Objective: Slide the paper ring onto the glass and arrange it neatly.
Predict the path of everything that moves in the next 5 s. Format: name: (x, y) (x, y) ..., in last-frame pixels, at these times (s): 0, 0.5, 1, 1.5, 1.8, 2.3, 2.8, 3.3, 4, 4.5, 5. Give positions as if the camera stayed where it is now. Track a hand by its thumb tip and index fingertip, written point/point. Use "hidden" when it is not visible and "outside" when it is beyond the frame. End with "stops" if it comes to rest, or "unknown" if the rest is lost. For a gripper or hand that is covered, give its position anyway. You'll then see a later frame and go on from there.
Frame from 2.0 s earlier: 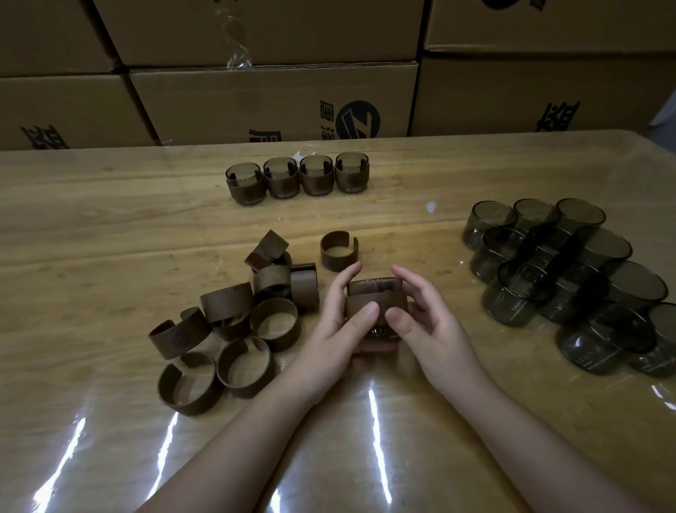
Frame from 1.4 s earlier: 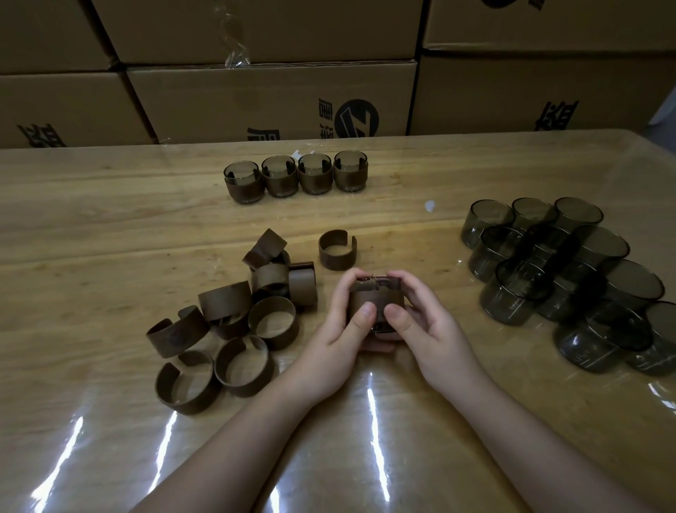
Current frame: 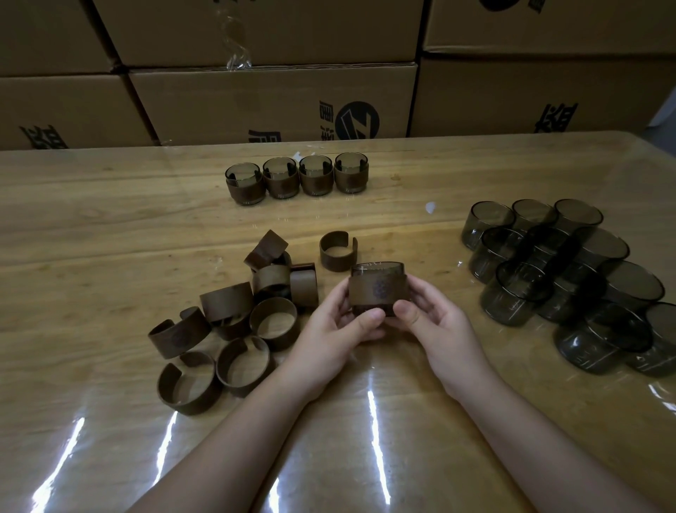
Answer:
smoky glass with brown paper ring: (377, 288) (377, 287) (369, 290) (248, 151) (219, 185) (239, 204) stops
left hand: (378, 318)/(375, 277) (376, 313)/(370, 273) (380, 315)/(363, 268) (270, 161)/(239, 124) (231, 192)/(207, 173) (249, 214)/(222, 188) (248, 214)/(222, 185) (249, 215)/(222, 188) (407, 263)/(418, 259) (385, 303)/(400, 316) (361, 289)/(383, 302)
right hand: (392, 307)/(394, 274) (394, 306)/(396, 273) (381, 324)/(392, 270) (421, 283)/(417, 264) (414, 289)/(408, 272) (415, 291)/(406, 274) (414, 293)/(405, 277) (393, 307)/(383, 299) (384, 313)/(373, 309) (401, 311)/(393, 311) (482, 289)/(495, 281)

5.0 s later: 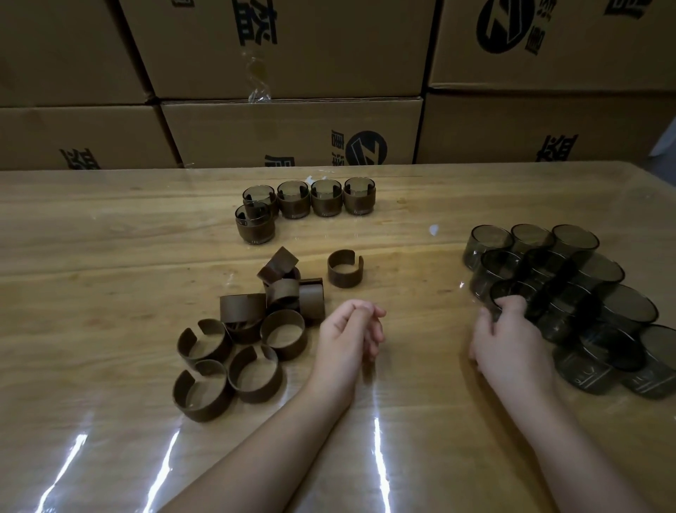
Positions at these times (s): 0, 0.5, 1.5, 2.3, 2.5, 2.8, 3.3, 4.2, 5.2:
smoky glass cup: (512, 307) (399, 295) (376, 295) (391, 299) (394, 308) (382, 301) (373, 283) (380, 308) (387, 310)
left hand: (365, 304)/(385, 316) (383, 299)/(382, 282) (339, 281)/(393, 295) (381, 301)/(384, 304) (381, 297)/(389, 306) (361, 287)/(383, 298) (362, 285)/(373, 285) (368, 302)/(385, 292) (379, 306)/(376, 282)
right hand: (481, 307)/(494, 300) (406, 316)/(402, 314) (388, 339)/(402, 276) (406, 324)/(417, 270) (415, 318)/(418, 267) (412, 318)/(408, 268) (407, 319)/(410, 272) (409, 325)/(410, 274) (405, 318)/(404, 275)

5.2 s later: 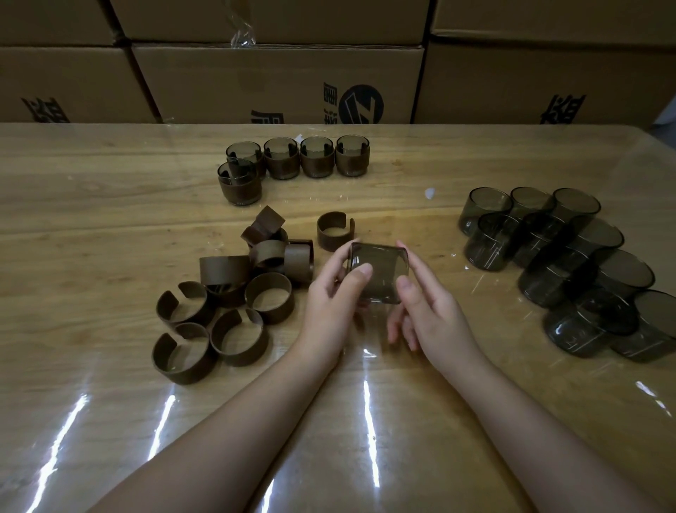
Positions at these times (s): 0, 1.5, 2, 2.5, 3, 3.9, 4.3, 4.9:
smoky glass cup: (377, 273) (394, 267) (375, 284) (392, 293) (381, 289) (384, 293) (362, 271) (360, 258)
brown paper ring: (336, 230) (336, 230) (336, 230) (336, 230) (336, 230) (336, 230) (336, 230) (368, 206)
left hand: (369, 268)/(367, 245) (366, 265)/(373, 240) (361, 265)/(373, 248) (404, 296)/(395, 261) (362, 263)/(375, 257) (413, 313)/(374, 242) (403, 293)/(360, 247) (387, 280)/(356, 230)
right hand: (396, 280)/(397, 236) (385, 283)/(407, 246) (373, 307)/(384, 250) (419, 275)/(396, 283) (365, 311)/(381, 249) (407, 275)/(360, 286) (392, 242)/(368, 245) (371, 225)/(367, 227)

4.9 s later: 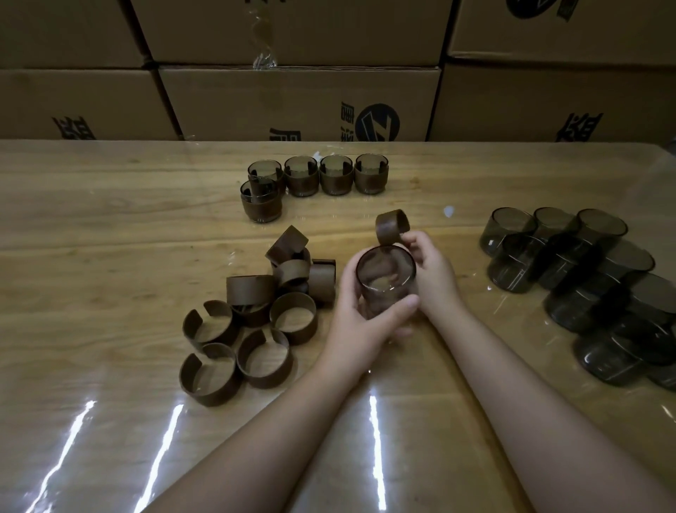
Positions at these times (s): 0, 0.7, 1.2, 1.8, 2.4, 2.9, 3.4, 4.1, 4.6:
smoky glass cup: (387, 279) (387, 282) (397, 287) (395, 292) (399, 292) (399, 291) (404, 288) (418, 293) (390, 279)
brown paper ring: (392, 226) (420, 289) (434, 291) (419, 294) (426, 291) (411, 295) (406, 303) (424, 304) (391, 280)
left hand: (414, 302)/(382, 251) (398, 285)/(383, 249) (420, 299)/(399, 257) (414, 294)/(407, 262) (415, 297)/(401, 265) (378, 278)/(394, 259) (379, 275)/(399, 261) (403, 284)/(409, 268) (396, 292)/(388, 269)
right hand: (393, 245)/(388, 246) (420, 292)/(426, 289) (431, 288)/(443, 267) (437, 277)/(401, 293) (442, 280)/(422, 314) (426, 275)/(396, 275) (427, 274)/(394, 268) (444, 268)/(426, 255) (403, 297)/(414, 249)

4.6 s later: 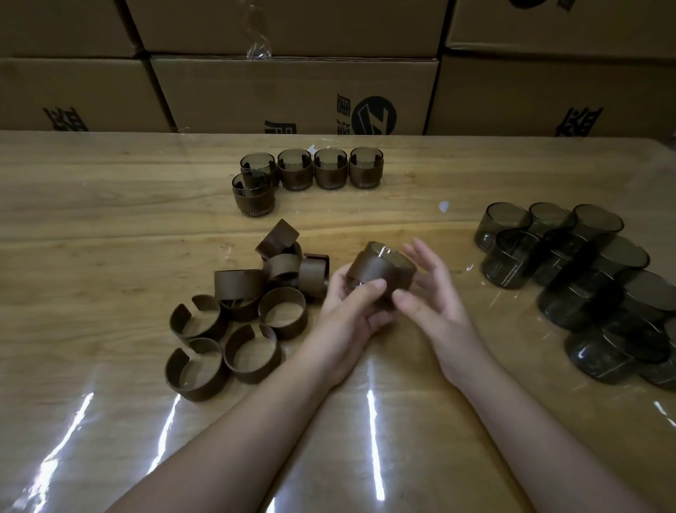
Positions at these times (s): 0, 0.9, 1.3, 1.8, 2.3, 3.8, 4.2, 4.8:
smoky glass cup: (380, 274) (383, 272) (384, 273) (388, 271) (388, 273) (385, 262) (387, 260) (396, 271)
brown paper ring: (380, 275) (383, 273) (384, 274) (388, 271) (388, 273) (385, 262) (387, 260) (396, 274)
left hand: (386, 287)/(380, 264) (378, 273)/(371, 242) (380, 274)/(373, 242) (374, 272)/(370, 237) (378, 274)/(377, 244) (361, 260)/(382, 252) (355, 262)/(378, 257) (376, 274)/(373, 258)
right hand: (393, 293)/(405, 244) (400, 287)/(397, 247) (400, 286)/(397, 246) (408, 279)/(407, 238) (412, 277)/(405, 241) (397, 288)/(404, 252) (408, 272)/(405, 255) (400, 290)/(404, 259)

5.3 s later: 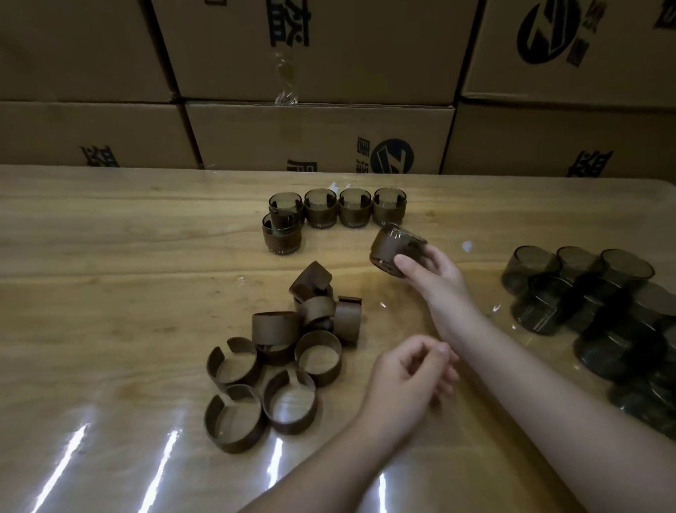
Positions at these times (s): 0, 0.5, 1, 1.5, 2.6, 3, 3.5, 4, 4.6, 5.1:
smoky glass cup: (397, 251) (324, 225) (322, 227) (322, 228) (329, 234) stops
brown paper ring: (396, 252) (324, 231) (322, 234) (322, 234) (329, 240) stops
smoky glass cup: (542, 305) (542, 305) (542, 305) (542, 305) (542, 305) (545, 302) (443, 302) (427, 310) (418, 305) (418, 306)
left hand: (439, 345)/(453, 360) (429, 332)/(442, 351) (431, 333)/(441, 352) (429, 333)/(438, 350) (392, 319)/(414, 339) (392, 320)/(416, 340) (403, 322)/(409, 310) (429, 323)/(422, 314) (413, 314)/(409, 315) (438, 335)/(398, 297)
right hand: (393, 260)/(404, 245) (318, 238)/(340, 209) (316, 242)/(338, 211) (318, 238)/(337, 207) (437, 326)/(439, 288) (522, 308)/(543, 287) (461, 318)/(458, 315) (455, 325)/(454, 294) (453, 329)/(445, 294) (476, 312)/(453, 293)

